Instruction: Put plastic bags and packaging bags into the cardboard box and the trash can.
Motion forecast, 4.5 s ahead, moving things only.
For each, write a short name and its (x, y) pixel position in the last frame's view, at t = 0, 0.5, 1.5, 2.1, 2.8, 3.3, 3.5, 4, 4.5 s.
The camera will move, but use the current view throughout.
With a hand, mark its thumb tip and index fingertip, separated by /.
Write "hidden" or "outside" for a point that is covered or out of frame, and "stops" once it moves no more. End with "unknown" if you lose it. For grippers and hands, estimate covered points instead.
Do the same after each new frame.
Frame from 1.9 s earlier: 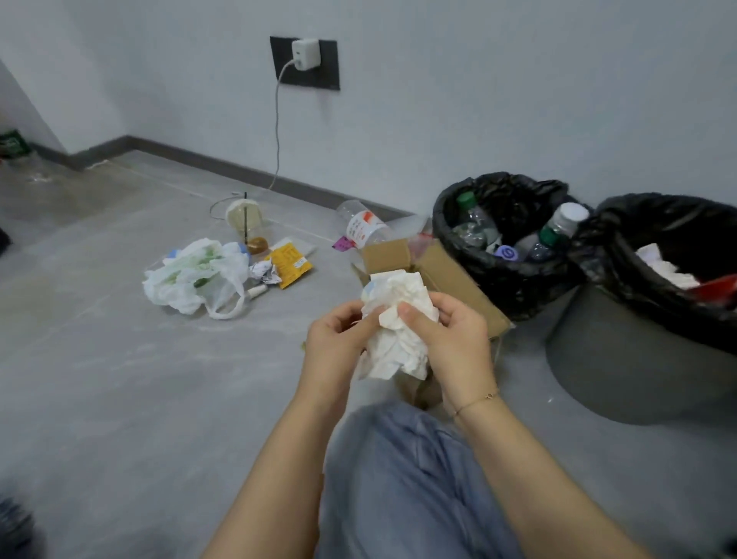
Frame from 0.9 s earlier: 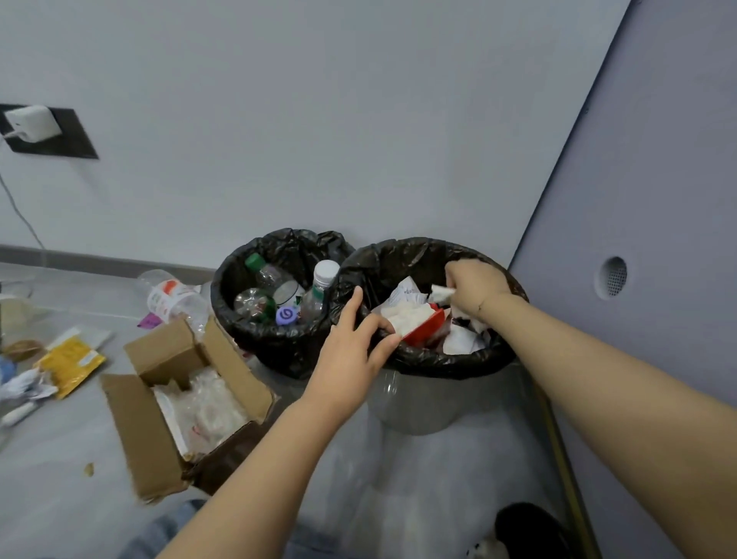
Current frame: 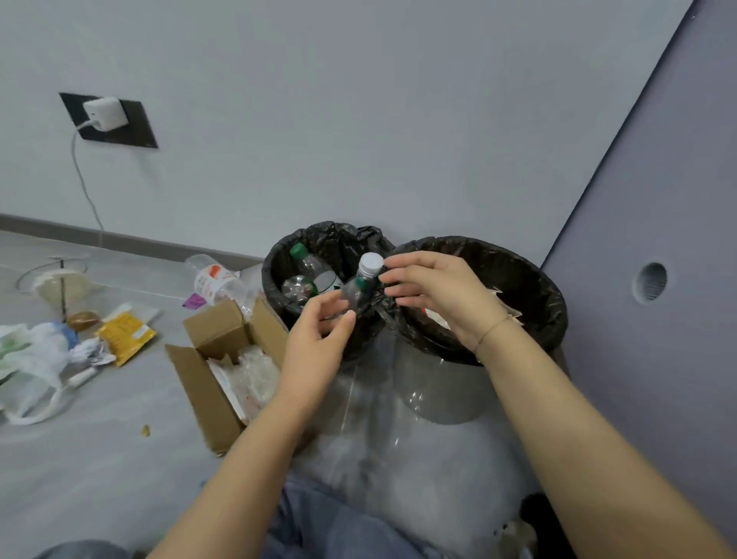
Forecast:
white plastic bag with green print: (31, 367) (31, 367) (23, 391) (123, 416) (147, 413) (190, 335) (253, 327) (309, 385) (325, 403)
left hand: (350, 312)/(344, 291) (91, 416)/(91, 398) (49, 396)/(55, 392) (0, 425)/outside (33, 437)/(34, 421) (60, 395)/(20, 382) (153, 386)/(140, 362) (233, 433)/(235, 416) (233, 451)/(223, 424)
right hand: (393, 273)/(384, 264) (109, 378)/(88, 374) (127, 393)/(108, 390) (115, 394)/(132, 392) (97, 414)/(106, 387) (105, 407)/(62, 395) (135, 412)/(124, 388) (319, 392)/(330, 383) (274, 420)/(285, 378)

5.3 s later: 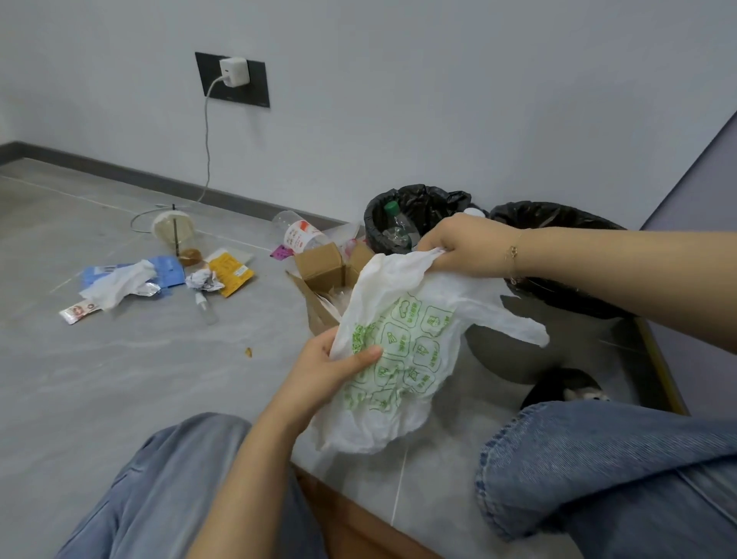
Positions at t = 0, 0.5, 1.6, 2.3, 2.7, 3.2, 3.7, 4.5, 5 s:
white plastic bag with green print: (397, 346) (371, 356) (397, 328) (409, 319) (476, 239) (532, 247) (541, 272) (506, 298) (538, 271)
left hand: (383, 351)/(381, 337) (345, 338)/(362, 328) (391, 332)/(393, 302) (399, 335)/(394, 309) (454, 252)/(458, 231) (537, 259)/(518, 220) (527, 281)/(503, 233) (520, 302)/(501, 249) (530, 265)/(509, 226)
right hand: (418, 263)/(437, 275) (419, 350)/(415, 339) (411, 342)/(409, 297) (450, 316)/(435, 303) (541, 253)/(512, 250) (547, 279)/(535, 276) (569, 261)/(560, 260) (535, 343)/(491, 314) (560, 274)/(543, 258)

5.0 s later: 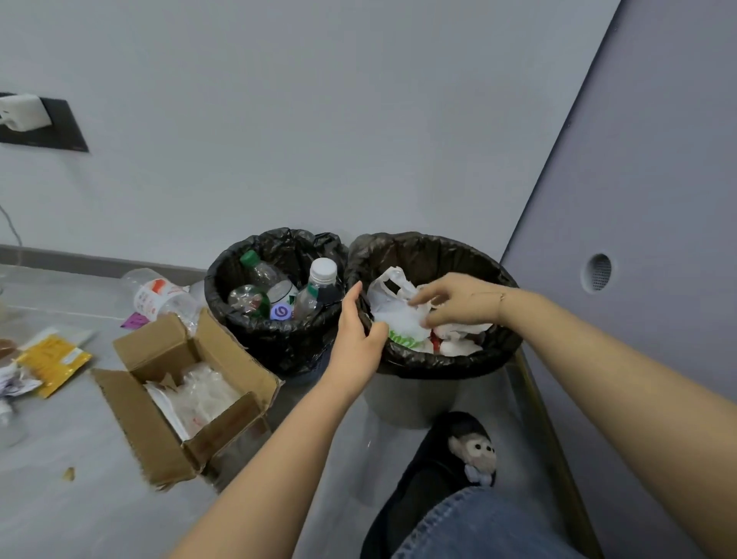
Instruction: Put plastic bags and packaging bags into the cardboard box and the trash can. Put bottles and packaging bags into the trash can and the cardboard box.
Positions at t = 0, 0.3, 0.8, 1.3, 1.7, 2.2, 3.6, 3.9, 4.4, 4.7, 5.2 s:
white plastic bag with green print: (403, 318) (386, 283) stops
large clear bottle with red handle: (160, 297) (160, 297) (160, 297) (160, 297) (160, 297) (177, 308) (200, 169) (263, 219) (195, 262) stops
pink and red packaging bag: (204, 300) (204, 300) (204, 300) (204, 300) (204, 300) (224, 306) (307, 169) (339, 177) (288, 217) (126, 274) (53, 354)
left hand: (383, 321)/(359, 277) (356, 310)/(329, 282) (42, 461)/(58, 405) outside (118, 333)/(130, 316) (165, 339)/(195, 294) (251, 197)/(193, 158) (292, 236)/(256, 222) (235, 258)/(188, 253) (119, 320)/(133, 300) (46, 378)/(64, 378)
right hand: (418, 323)/(404, 304) (382, 274)/(370, 269) (169, 427)/(153, 416) (53, 374)/(52, 375) (175, 281)/(168, 282) (225, 293)/(214, 294) (339, 154)/(344, 161) (371, 156)/(375, 167) (321, 181)/(318, 187) (180, 227)/(182, 240) (94, 274)/(101, 289)

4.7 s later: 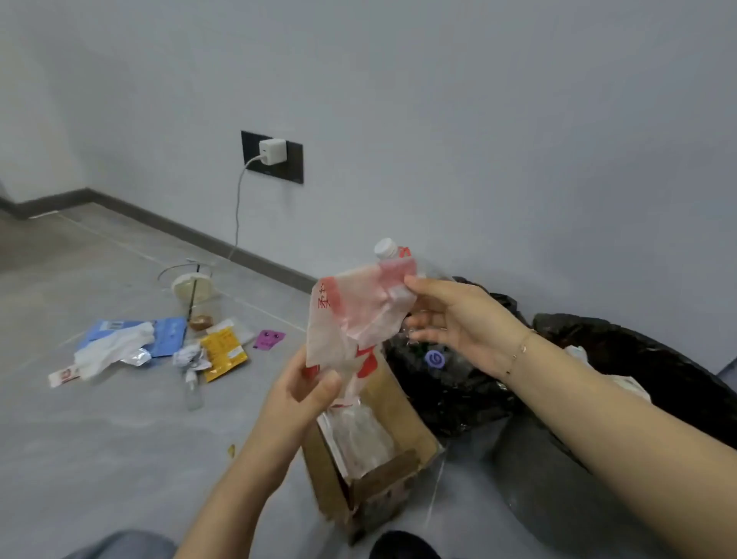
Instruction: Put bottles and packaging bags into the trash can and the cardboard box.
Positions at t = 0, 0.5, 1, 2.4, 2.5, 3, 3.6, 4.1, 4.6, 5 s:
pink and red packaging bag: (357, 317) (283, 362) (291, 386) (323, 400) (317, 398) (314, 375) (345, 396) (394, 363) (355, 410) (351, 413)
open cardboard box: (366, 449) (366, 449) (366, 449) (366, 449) (366, 449) (366, 449) (366, 449) (370, 433) (334, 458) (335, 457)
left hand: (357, 365)/(349, 337) (259, 379)/(268, 382) (231, 360)/(280, 363) (291, 393)/(294, 384) (286, 393)/(286, 381) (276, 401)/(288, 379) (312, 409)/(313, 385) (357, 433)/(377, 407) (333, 485)/(337, 468) (339, 479)/(346, 449)
right hand: (402, 281)/(398, 291) (320, 303)/(327, 321) (311, 385)/(326, 405) (339, 342)/(344, 355) (330, 353)/(335, 359) (329, 391)/(320, 369) (347, 404)/(345, 384) (406, 373)/(395, 339) (362, 432)/(355, 425) (347, 443)/(344, 397)

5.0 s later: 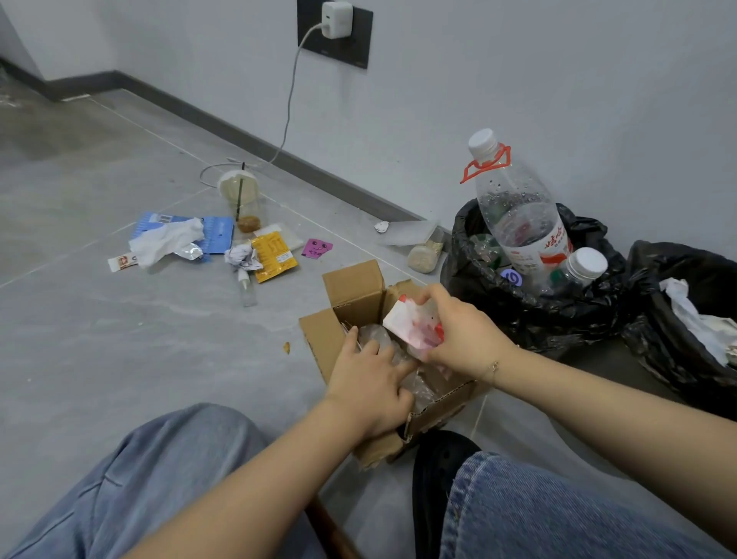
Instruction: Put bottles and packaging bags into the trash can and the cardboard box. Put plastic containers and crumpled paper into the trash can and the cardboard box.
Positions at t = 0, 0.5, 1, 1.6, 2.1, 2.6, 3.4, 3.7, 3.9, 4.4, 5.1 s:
pink and red packaging bag: (413, 324) (404, 342) (395, 336) (394, 362) (404, 361) (398, 355) (376, 363) stops
open cardboard box: (389, 363) (383, 363) (383, 364) (389, 365) (389, 356) (381, 340) (350, 355) stops
small clear plastic container with beige residue: (425, 256) (425, 256) (425, 256) (425, 256) (425, 256) (425, 256) hidden hidden hidden (433, 239) (443, 282)
flat translucent plastic pouch: (409, 233) (409, 233) (409, 233) (409, 233) (409, 233) (409, 233) (409, 233) (409, 233) (407, 230) (413, 221) (416, 257)
left hand: (409, 381)/(412, 356) (409, 385)/(401, 370) (405, 387)/(395, 366) (397, 380)/(381, 351) (393, 368)/(384, 374) (386, 350)/(375, 335) (339, 237)/(341, 230) (371, 253)/(377, 256) (359, 230)/(365, 230) (379, 225)/(379, 217) (390, 227)/(378, 219)
right hand: (419, 348)/(418, 304) (412, 368)/(406, 326) (405, 345)/(398, 335) (401, 386)/(393, 388) (411, 383)/(408, 379) (407, 369)/(399, 372) (392, 254)/(414, 236) (408, 238)/(448, 237) (404, 238)/(435, 241) (405, 230)/(438, 231) (414, 267)/(438, 262)

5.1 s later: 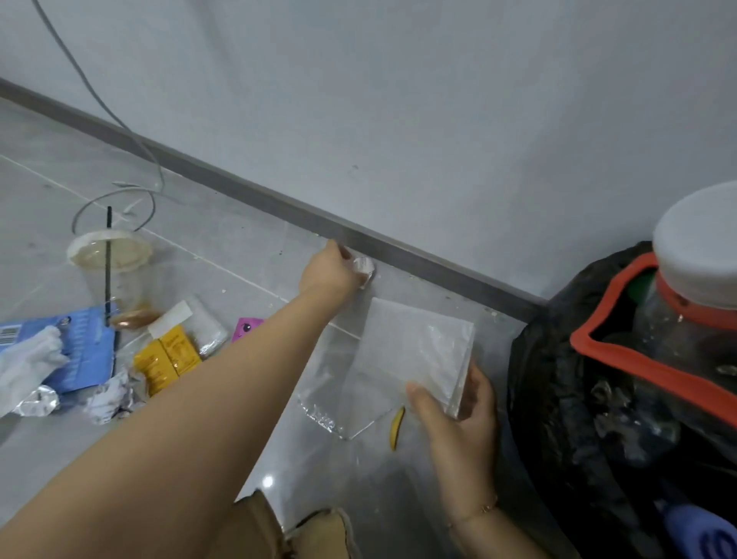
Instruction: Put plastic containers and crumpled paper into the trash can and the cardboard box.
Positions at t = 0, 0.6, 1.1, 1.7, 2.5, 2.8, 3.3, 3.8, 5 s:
small clear plastic container with beige residue: (466, 392) (420, 493) outside outside outside outside outside stops
flat translucent plastic pouch: (412, 355) (403, 411) outside outside outside outside outside hidden outside
small crumpled white paper scrap: (360, 267) (352, 360) outside outside outside outside outside hidden hidden
left hand: (367, 271)/(347, 257) (347, 405)/(359, 380) outside outside outside outside outside unknown
right hand: (408, 387)/(453, 354) (409, 476)/(422, 417) unknown

